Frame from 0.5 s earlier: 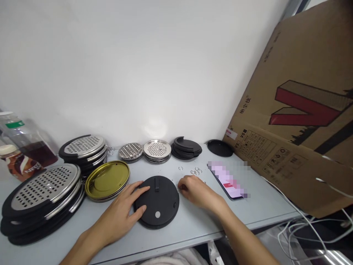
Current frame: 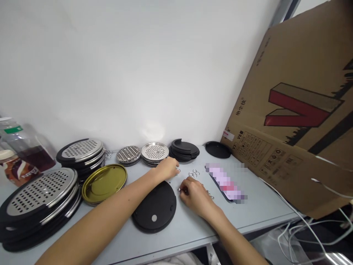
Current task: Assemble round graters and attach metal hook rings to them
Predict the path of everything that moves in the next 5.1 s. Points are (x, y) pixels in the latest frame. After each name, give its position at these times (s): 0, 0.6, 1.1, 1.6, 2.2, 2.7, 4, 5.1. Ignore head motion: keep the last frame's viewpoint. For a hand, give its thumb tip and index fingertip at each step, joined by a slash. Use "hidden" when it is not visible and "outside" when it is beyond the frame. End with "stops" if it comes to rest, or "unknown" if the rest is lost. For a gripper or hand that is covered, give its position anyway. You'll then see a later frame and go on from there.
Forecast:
small metal ring: (179, 170) hidden hidden (171, 170) (143, 178) (150, 179) (152, 186) (152, 181)
small metal hook: (179, 190) (178, 190) (177, 189) (174, 184) (154, 181) (157, 178) (155, 186) (155, 181)
left hand: (180, 171)/(180, 166) (184, 171)/(182, 167) (184, 171)/(183, 167) (171, 168)/(170, 171) (147, 180)/(146, 178) (149, 180)/(149, 180) (151, 186)/(152, 188) (151, 185)/(154, 179)
right hand: (186, 192)/(182, 192) (184, 191)/(179, 192) (182, 190)/(178, 192) (176, 185)/(172, 184) (156, 183)/(155, 182) (159, 178)/(159, 177) (154, 187)/(153, 189) (155, 183)/(155, 187)

